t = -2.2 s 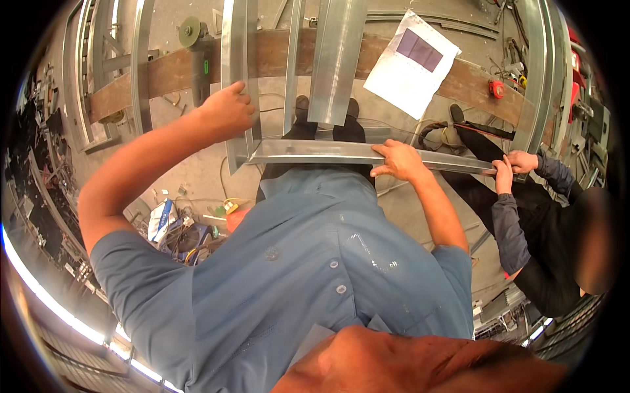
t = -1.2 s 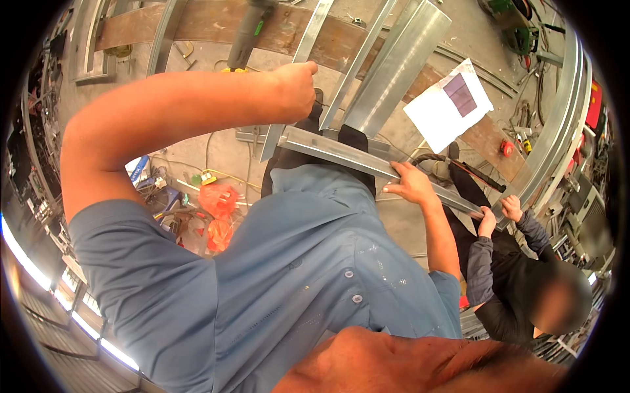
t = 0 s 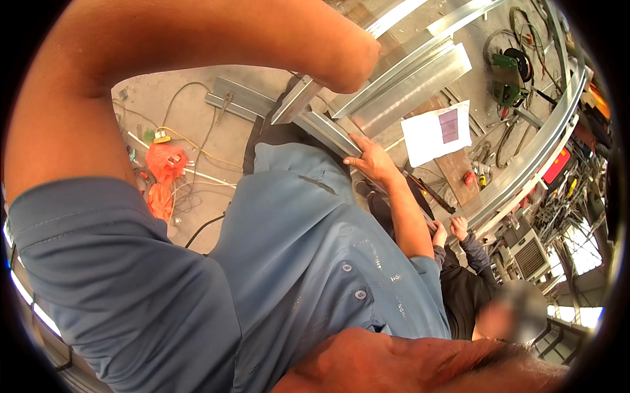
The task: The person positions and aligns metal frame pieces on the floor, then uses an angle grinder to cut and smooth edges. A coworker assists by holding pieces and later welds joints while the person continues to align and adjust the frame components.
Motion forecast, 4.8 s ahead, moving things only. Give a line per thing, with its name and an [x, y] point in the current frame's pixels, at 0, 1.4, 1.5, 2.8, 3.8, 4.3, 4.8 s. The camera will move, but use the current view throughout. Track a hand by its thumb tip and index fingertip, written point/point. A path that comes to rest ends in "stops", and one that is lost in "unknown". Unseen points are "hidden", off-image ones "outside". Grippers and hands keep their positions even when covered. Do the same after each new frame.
short rectangular steel tube: [374, 169] [388, 183] [390, 184] [430, 183] [449, 195] [494, 248] [501, 279]
long steel bar: [394, 18] [434, 50] [434, 50] [526, 135] [533, 292] stops
left hand: [314, 75]/[317, 68] [351, 97]/[347, 92] [351, 92]/[349, 87] [315, 82]/[311, 77] [362, 104]/[382, 93] [510, 251]/[524, 218] [511, 295]/[519, 262]
right hand: [343, 162]/[353, 134] [359, 178]/[363, 166] [366, 181]/[371, 172] [423, 160]/[419, 161] [456, 172]/[439, 165] [503, 226]/[489, 217] [496, 264]/[509, 267]

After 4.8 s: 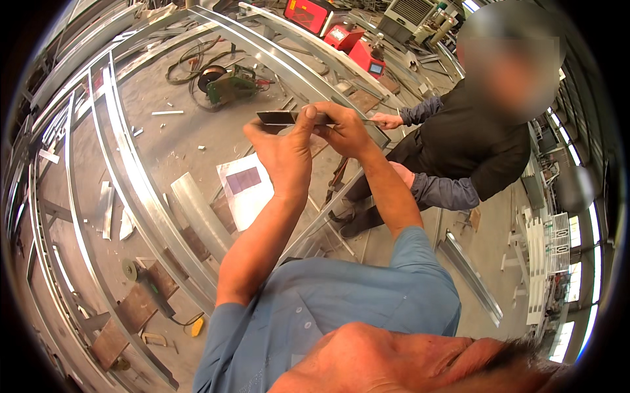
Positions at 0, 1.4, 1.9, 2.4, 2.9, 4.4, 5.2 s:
short rectangular steel tube: [315, 120] [384, 123] [365, 127] [342, 159] [342, 182] [341, 199] [341, 199]
left hand: [308, 107]/[274, 114] [363, 108]/[357, 93] [239, 185]/[237, 175] [223, 272]/[221, 268] [230, 281]/[227, 278] [198, 307]/[196, 301] [165, 286]/[151, 290]
right hand: [309, 129]/[306, 109] [364, 121]/[359, 115] [351, 123]/[348, 119] [306, 175]/[318, 167] [305, 216]/[313, 206] [326, 319]/[327, 320] [301, 339]/[301, 340]

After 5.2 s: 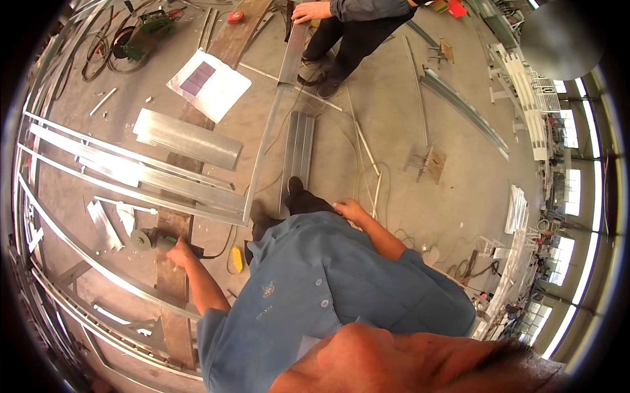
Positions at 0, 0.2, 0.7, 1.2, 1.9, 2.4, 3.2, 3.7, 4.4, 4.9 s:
gray angle grinder: [167, 244] [171, 245] [261, 239] [364, 194] [382, 175] [377, 139] [357, 117] [344, 111] [338, 111] [338, 112]
left hand: [182, 235]/[175, 250] [183, 238]/[178, 249] [280, 238]/[260, 243] [379, 198]/[346, 212] [405, 161]/[380, 180] [384, 124]/[374, 158] [375, 110]/[357, 141] [370, 112]/[354, 137] stops
right hand: [332, 205]/[332, 207] [335, 196]/[336, 198] [332, 165]/[326, 168] [352, 206]/[343, 208] [371, 186]/[358, 189] [363, 153]/[351, 154] [351, 134]/[337, 134] [359, 124]/[341, 122] stops

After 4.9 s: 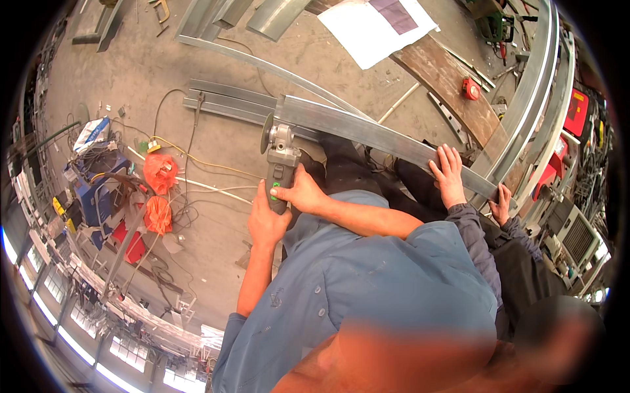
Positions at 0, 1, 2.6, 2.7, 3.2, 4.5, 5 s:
gray angle grinder: [282, 171] [280, 171] [275, 168] [275, 168] [271, 169] [261, 167] [263, 167]
left hand: [286, 211]/[260, 181] [285, 211]/[258, 181] [278, 212]/[253, 178] [277, 212]/[253, 177] [271, 215]/[248, 177] [255, 220]/[234, 173] [259, 225]/[234, 180]
right hand: [270, 190]/[284, 170] [271, 191]/[283, 168] [265, 189]/[278, 168] [265, 189]/[277, 167] [259, 188]/[271, 165] [247, 187]/[261, 173] [250, 192]/[261, 175]

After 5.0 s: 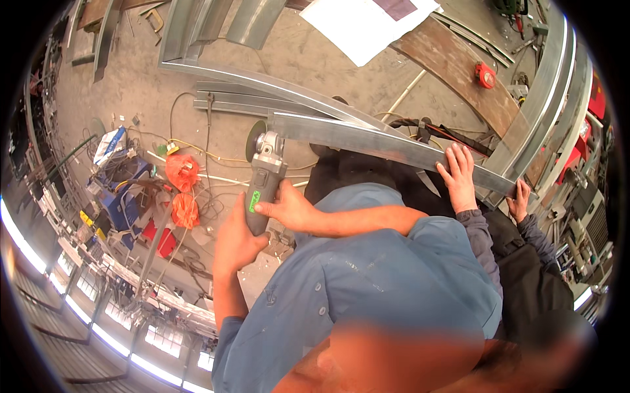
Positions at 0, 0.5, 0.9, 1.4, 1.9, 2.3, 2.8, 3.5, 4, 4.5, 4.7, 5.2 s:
gray angle grinder: [265, 180] [267, 183] [247, 195] [255, 182] [276, 178] [289, 177] [294, 180] [291, 180] stops
left hand: [264, 237]/[238, 195] [269, 239]/[241, 200] [274, 217]/[244, 201] [269, 211]/[244, 189] [282, 207]/[257, 184] [298, 207]/[270, 186] [306, 211]/[275, 191] [302, 208]/[274, 190] [300, 209]/[273, 189] [298, 208]/[270, 188] stops
right hand: [254, 207]/[266, 185] [258, 212]/[268, 187] [286, 200]/[282, 164] [367, 139]/[356, 111] [368, 138]/[361, 122] [366, 142]/[366, 131] [365, 148]/[364, 136] stops

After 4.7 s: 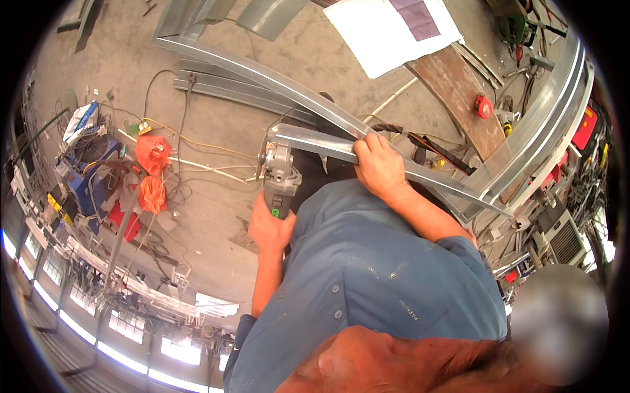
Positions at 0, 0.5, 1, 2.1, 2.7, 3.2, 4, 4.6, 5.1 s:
left hand: [288, 212]/[260, 191] [284, 212]/[257, 190] [284, 209]/[258, 188] [282, 205]/[257, 184] [284, 203]/[259, 180] [282, 201]/[259, 178] [283, 210]/[258, 191] [288, 208]/[262, 189] [289, 205]/[263, 188]

